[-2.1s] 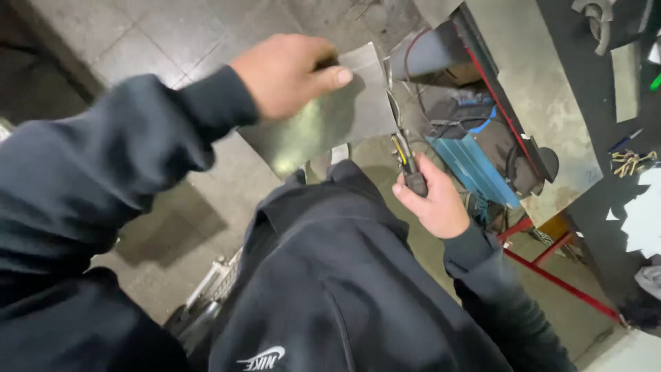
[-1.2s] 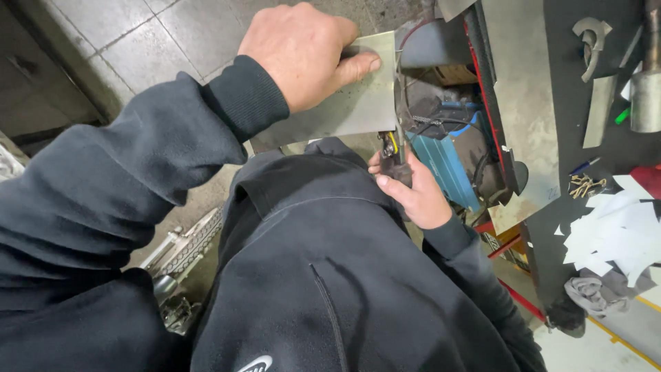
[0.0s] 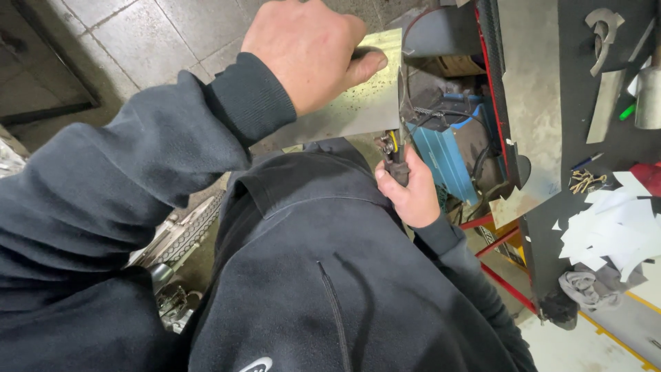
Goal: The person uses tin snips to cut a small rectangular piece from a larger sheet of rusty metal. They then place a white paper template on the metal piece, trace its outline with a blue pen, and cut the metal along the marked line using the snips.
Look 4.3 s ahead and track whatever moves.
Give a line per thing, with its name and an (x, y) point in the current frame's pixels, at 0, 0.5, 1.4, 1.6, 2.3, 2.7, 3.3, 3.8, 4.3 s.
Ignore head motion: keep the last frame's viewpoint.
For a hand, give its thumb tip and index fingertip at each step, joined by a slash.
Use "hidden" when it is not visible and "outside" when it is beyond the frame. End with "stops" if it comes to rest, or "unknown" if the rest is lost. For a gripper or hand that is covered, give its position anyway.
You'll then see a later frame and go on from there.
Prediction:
small rectangular metal piece: (351, 103) (345, 112) (340, 128) (336, 127) (306, 138) (304, 135) (306, 132) (304, 132) (310, 136)
tin snips: (393, 148) (388, 152) (378, 161) (376, 161) (340, 155) (337, 156) (336, 149) (335, 150) (341, 153)
left hand: (381, 58)/(342, 52) (376, 69)/(336, 60) (365, 87)/(331, 79) (360, 87)/(326, 81) (322, 104)/(299, 101) (317, 107)/(296, 102) (319, 100)/(299, 97) (317, 102)/(297, 98) (323, 106)/(303, 101)
right hand: (379, 173)/(380, 148) (374, 176)/(378, 168) (363, 179)/(369, 172) (360, 177)/(368, 170) (326, 164)/(328, 150) (324, 163)/(329, 146) (322, 157)/(325, 141) stops

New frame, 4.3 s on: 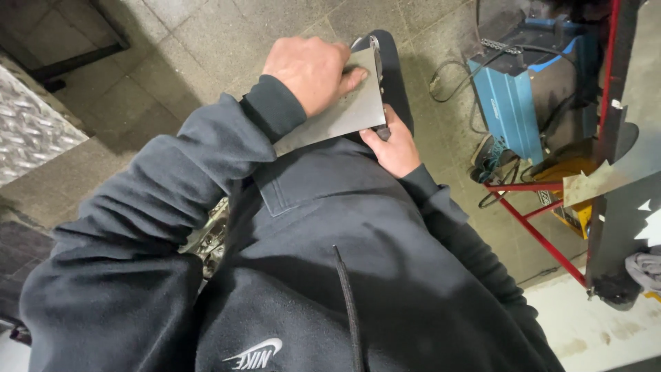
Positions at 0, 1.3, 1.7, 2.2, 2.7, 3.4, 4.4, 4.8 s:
small rectangular metal piece: (344, 112) hidden hidden outside outside outside outside (653, 62)
tin snips: (381, 130) (536, 71) (568, 68) (506, 137) outside outside stops
right hand: (363, 129)/(367, 112) (509, 108)/(528, 72) (539, 120)/(592, 53) (508, 157)/(540, 119) outside outside outside outside

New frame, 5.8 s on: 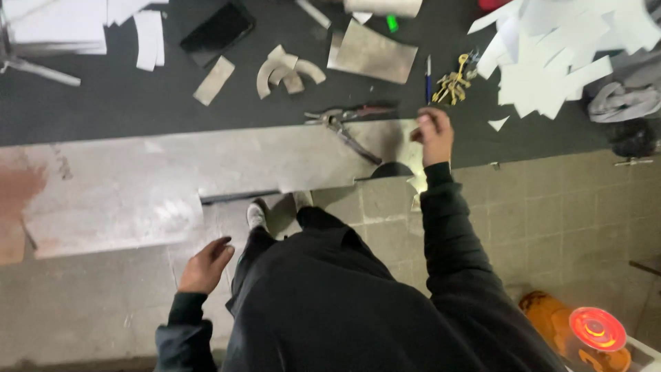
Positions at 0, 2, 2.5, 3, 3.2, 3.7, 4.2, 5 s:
tin snips: (341, 122) (341, 122) (341, 122) (341, 122) (341, 122) (342, 126) (311, 125) (235, 169)
right hand: (423, 118)/(422, 113) (292, 279)/(289, 268) (307, 271)/(304, 253) (324, 236)/(324, 217) (344, 188)/(346, 158) (348, 161)/(343, 109) (323, 150)/(306, 124) (245, 194)/(228, 167)

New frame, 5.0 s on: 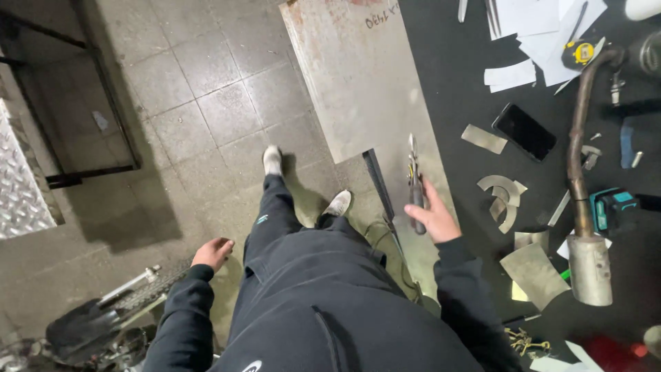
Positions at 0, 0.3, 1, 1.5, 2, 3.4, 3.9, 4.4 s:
tin snips: (414, 181) (409, 130) (373, 70) (399, 52) outside (299, 79) (261, 31) outside
long rusty metal sheet: (367, 98) (367, 98) (367, 98) (367, 98) (344, 62) (330, 36) outside outside
left hand: (231, 243)/(230, 243) (214, 191)/(214, 193) (199, 13)/(199, 15) outside outside outside outside outside
right hand: (410, 209)/(420, 178) (392, 179)/(383, 124) (349, 89)/(353, 68) (369, 40)/(386, 42) outside (293, 62)/(300, 65) unknown

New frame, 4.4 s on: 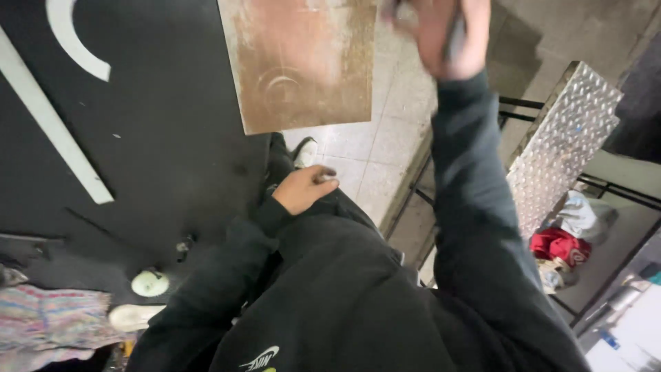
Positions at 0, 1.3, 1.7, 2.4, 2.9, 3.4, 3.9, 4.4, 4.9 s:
tin snips: (449, 26) (356, 156) (352, 153) (349, 143) (350, 142) (349, 148) stops
long rusty metal sheet: (302, 57) (302, 57) (302, 57) (302, 57) (302, 57) (284, 79) (285, 78) (288, 79) (291, 75)
left hand: (334, 184)/(329, 175) (365, 154)/(356, 146) (363, 153)/(355, 146) (361, 139)/(352, 134) (358, 131)/(347, 123) (324, 113)/(334, 113) (324, 114)/(336, 117) (324, 114)/(334, 124) (324, 111)/(335, 128)
right hand: (467, 7)/outside (360, 198)/(355, 186) (356, 198)/(350, 182) (354, 186)/(350, 181) (355, 182)/(350, 179) (356, 182)/(348, 172) (355, 182)/(348, 176) (354, 178)/(347, 171) (355, 184)/(346, 175)

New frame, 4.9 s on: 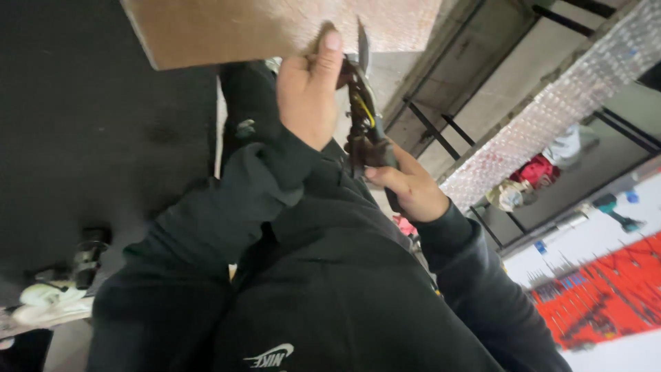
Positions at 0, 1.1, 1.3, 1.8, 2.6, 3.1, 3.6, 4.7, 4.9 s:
long rusty metal sheet: (284, 27) (286, 23) (285, 23) (285, 21) (287, 18) stops
left hand: (334, 40)/(346, 70) (334, 39)/(344, 81) (334, 39)/(338, 86) (332, 38)/(332, 89) (333, 35)/(346, 72) (333, 38)/(351, 64) (331, 38)/(353, 51) (330, 33)/(344, 48) (332, 32)/(343, 44)
right hand: (371, 172)/(354, 146) (374, 170)/(353, 144) (373, 170)/(355, 146) (374, 168)/(358, 147) (369, 166)/(358, 127) (363, 163)/(357, 133) stops

